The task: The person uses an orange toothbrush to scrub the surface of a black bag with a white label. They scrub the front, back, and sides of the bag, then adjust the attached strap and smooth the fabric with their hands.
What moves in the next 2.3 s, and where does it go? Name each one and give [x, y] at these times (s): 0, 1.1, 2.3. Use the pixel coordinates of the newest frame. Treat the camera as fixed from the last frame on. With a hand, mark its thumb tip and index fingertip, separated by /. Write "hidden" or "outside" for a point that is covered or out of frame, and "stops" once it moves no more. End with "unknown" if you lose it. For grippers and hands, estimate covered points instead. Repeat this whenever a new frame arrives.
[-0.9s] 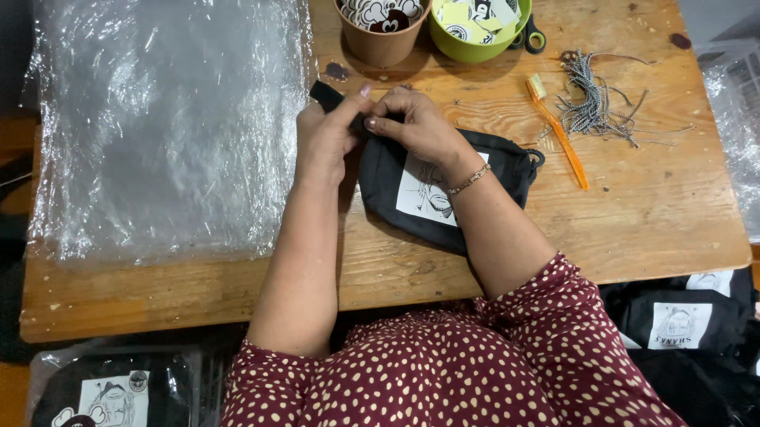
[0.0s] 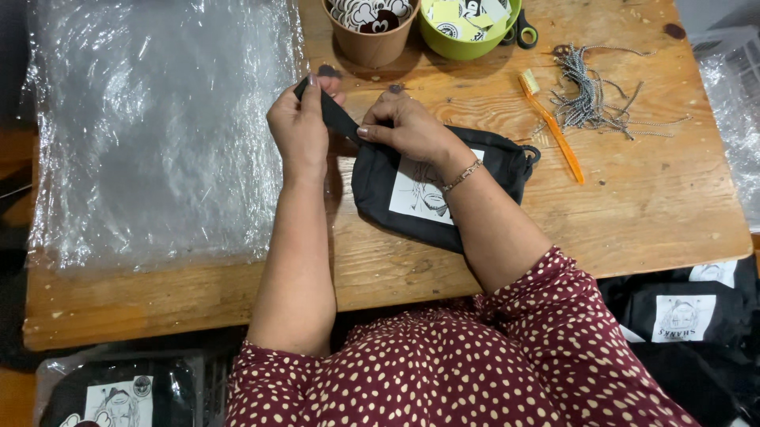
left hand: [314, 78]/[331, 85] [316, 79]/[330, 83] [418, 143]/[404, 118]
right hand: [359, 136]/[363, 135] [363, 128]/[368, 135] [446, 130]/[453, 117]

